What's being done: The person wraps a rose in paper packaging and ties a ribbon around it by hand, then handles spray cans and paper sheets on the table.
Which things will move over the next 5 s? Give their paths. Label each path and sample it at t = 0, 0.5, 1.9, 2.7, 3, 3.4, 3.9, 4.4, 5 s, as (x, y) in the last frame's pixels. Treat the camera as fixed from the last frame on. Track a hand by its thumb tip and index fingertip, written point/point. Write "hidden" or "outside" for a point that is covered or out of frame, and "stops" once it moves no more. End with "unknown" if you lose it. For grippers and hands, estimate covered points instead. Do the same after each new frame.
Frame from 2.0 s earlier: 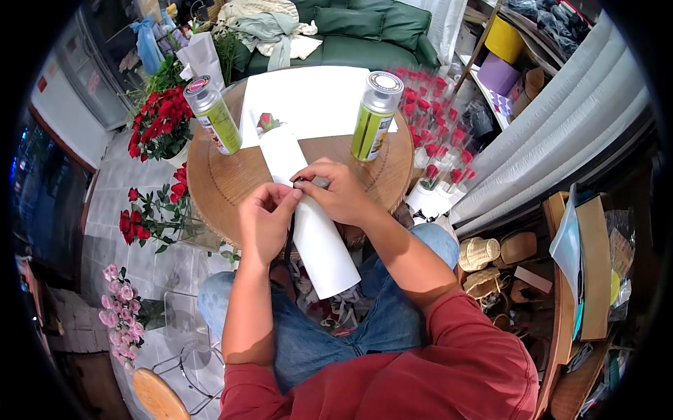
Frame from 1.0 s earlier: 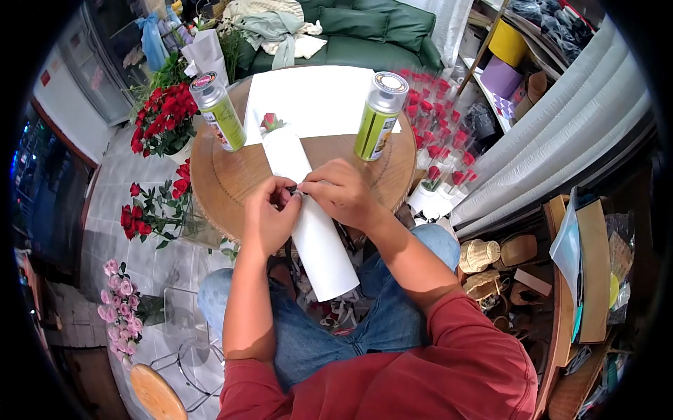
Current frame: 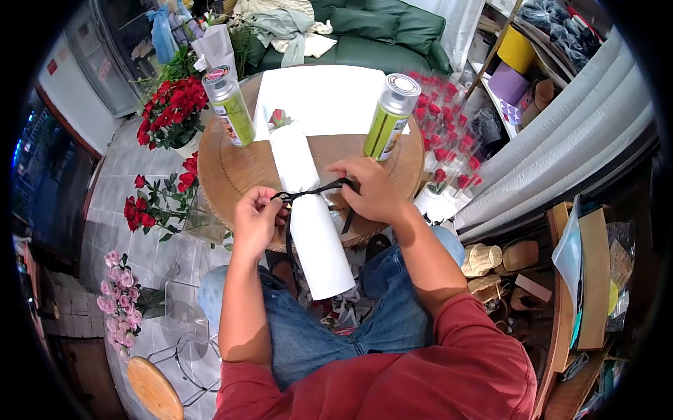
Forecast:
black ribbon: (305, 193) (307, 192) (308, 191) (309, 191) (312, 193) (313, 194) (315, 191) (317, 190) (320, 181)
left hand: (279, 200)/(279, 196) (284, 199)/(281, 198) (281, 202)/(284, 197) (279, 198)/(277, 193) (294, 212)/(283, 195) (281, 214)/(279, 200) (285, 204)/(283, 202) (283, 200)/(281, 207) (278, 200)/(275, 206)
right hand: (344, 187)/(333, 168) (341, 203)/(344, 190) (336, 177)/(332, 173) (336, 177)/(333, 166) (337, 175)/(332, 166) (340, 171)/(335, 160) (333, 176)/(327, 161) (342, 176)/(334, 168) (349, 172)/(339, 167)

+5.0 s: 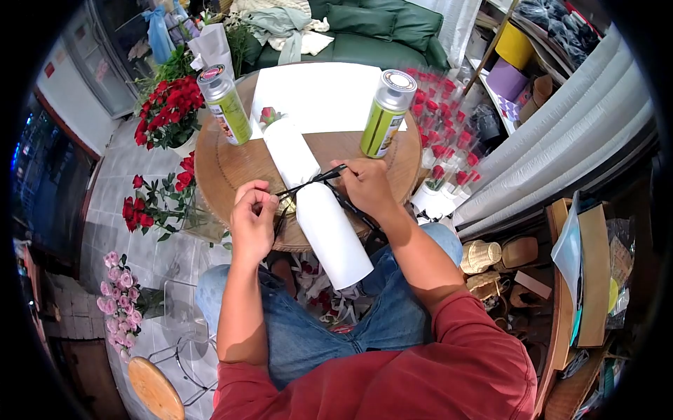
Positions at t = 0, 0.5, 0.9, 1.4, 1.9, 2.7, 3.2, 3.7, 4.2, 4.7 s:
red rose wrapped in white paper: (312, 196) (313, 194) (310, 202) (312, 202) (313, 201) (310, 212) (312, 208) (308, 203) (309, 204) (306, 196)
black ribbon: (316, 178) (317, 175) (316, 186) (315, 186) (316, 186) (313, 202) (315, 199) (310, 190) stops
left hand: (274, 198)/(270, 204) (268, 200)/(265, 198) (269, 197)/(268, 192) (273, 198)/(270, 193) (270, 199)/(266, 199) (283, 190)/(279, 204) (282, 191)/(275, 205) (285, 233)/(264, 209) (297, 257)/(274, 239) (310, 160)/(270, 157)
right hand: (344, 169)/(335, 164) (343, 168)/(335, 163) (343, 188)/(333, 166) (359, 200)/(354, 197) (340, 166)/(340, 165) (323, 178)/(328, 192) (327, 179)/(325, 186) (337, 207)/(341, 182) (342, 224)/(333, 194) (322, 184)/(331, 183)

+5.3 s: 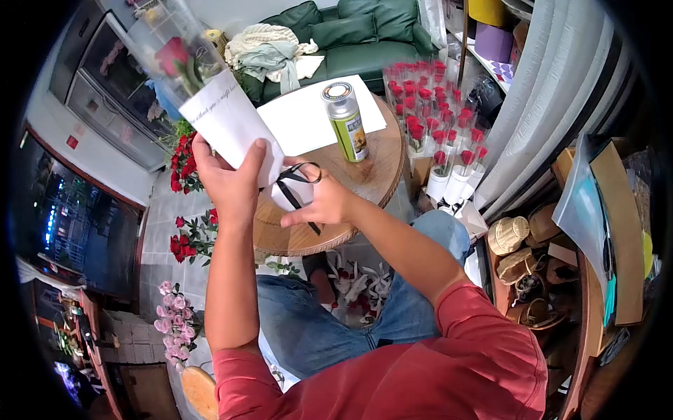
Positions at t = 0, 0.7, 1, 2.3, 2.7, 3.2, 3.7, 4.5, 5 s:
red rose wrapped in white paper: (258, 152) (253, 181) (249, 173) (215, 144) (245, 153) (239, 157) (240, 158) (256, 156) (260, 164)
black ribbon: (282, 176) (283, 213) (280, 220) hidden (261, 175) (255, 174) (263, 172) (287, 192) (298, 196)
left hand: (261, 141)/(219, 122) (256, 180)/(235, 130) (287, 186)/(235, 148) (252, 146)/(217, 140) (253, 132)/(226, 125) (245, 136)/(214, 133) (254, 141)/(212, 139) (258, 162)/(242, 114) (268, 190)/(268, 106)
right hand: (282, 219)/(284, 160) (290, 245)/(270, 209) (282, 238)/(270, 195) (341, 203)/(334, 197) (474, 351)/(433, 349) (471, 358)/(429, 356) (476, 314)/(436, 320) (292, 221)/(275, 184) (300, 229)/(279, 195)

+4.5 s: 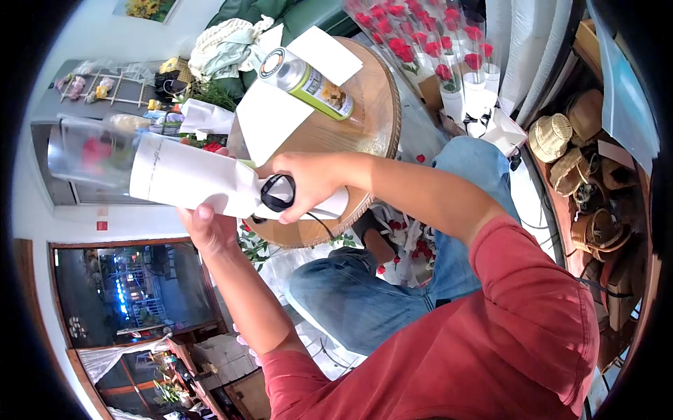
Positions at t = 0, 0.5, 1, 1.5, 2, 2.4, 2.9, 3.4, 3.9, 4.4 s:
red rose wrapped in white paper: (216, 183) (215, 194) (203, 183) (193, 181) (188, 177) (197, 166) (216, 146) (222, 144) (173, 205) (200, 191)
black ribbon: (271, 195) (284, 194) (262, 185) (256, 190) (258, 182) (267, 176) (268, 143) (269, 143) (212, 197) (267, 189)
left hand: (206, 199)/(187, 149) (215, 232)/(192, 136) (223, 170)/(192, 163) (210, 167)/(178, 163) (206, 156)/(171, 161) (233, 154)/(178, 157) (254, 152)/(184, 146) (263, 152)/(194, 147) (161, 202)/(142, 174) (217, 203)/(164, 133)
right hand: (286, 225)/(259, 190) (295, 232)/(268, 200) (272, 221)/(262, 180) (280, 216)/(257, 180) (274, 223)/(252, 163) (289, 213)/(270, 176) (294, 213)/(264, 177) (295, 211)/(266, 181) (275, 201)/(252, 153) (255, 228)/(224, 165)

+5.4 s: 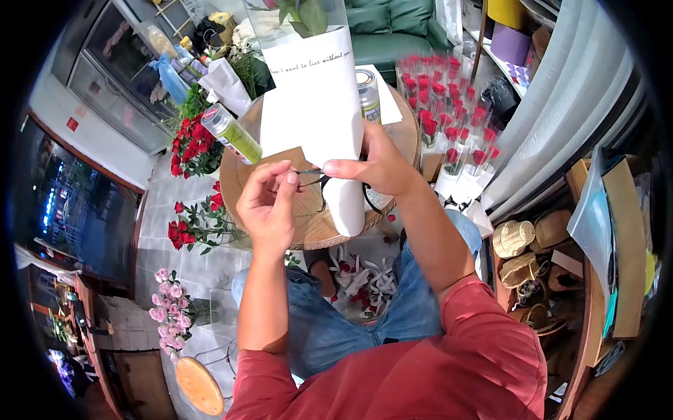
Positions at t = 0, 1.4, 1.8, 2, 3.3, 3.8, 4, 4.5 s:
red rose wrapped in white paper: (329, 131) (314, 131) (311, 136) (318, 130) (313, 185) (330, 202) (330, 204) (338, 199)
black ribbon: (323, 178) (326, 192) (316, 183) (319, 182) (306, 188) (331, 191) (328, 192) (338, 186)
left hand: (292, 175)/(287, 164) (345, 234)/(341, 231) (339, 224)/(326, 211) (309, 209)/(297, 204) (274, 190)/(271, 179) (290, 198)/(286, 190) (297, 207)/(288, 197) (311, 231)/(308, 227)
right hand: (325, 169)/(319, 134) (300, 180)/(320, 106) (312, 171)/(318, 108) (321, 170)/(315, 121) (307, 187)/(304, 167) (339, 194)/(346, 175) (346, 190)/(342, 181) (349, 168)/(345, 161)

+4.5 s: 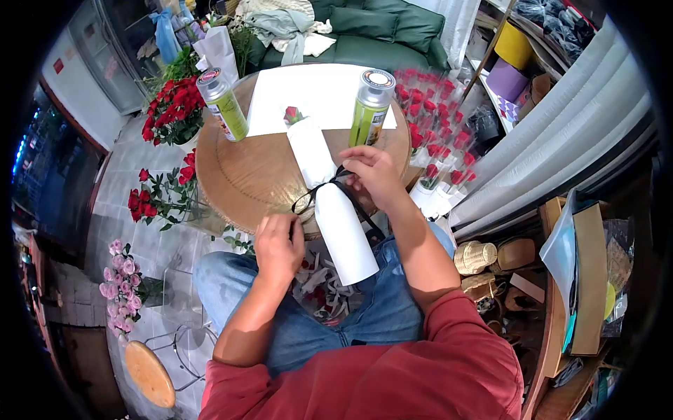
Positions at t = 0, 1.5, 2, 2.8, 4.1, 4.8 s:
red rose wrapped in white paper: (327, 193) (321, 198) (326, 195) (316, 201) (301, 200) (303, 198)
black ribbon: (330, 181) (322, 185) (331, 183) (324, 189) (315, 198) (318, 193)
left hand: (296, 222)/(294, 217) (268, 208)/(265, 216) (273, 198)/(276, 201) (274, 185)/(271, 184) (273, 178)/(268, 178) (271, 177)/(265, 184)
right hand: (346, 164)/(342, 156) (340, 166)/(343, 166) (352, 195)/(358, 187) (359, 202)/(358, 204) (344, 190)/(343, 193) (336, 194)/(345, 208)

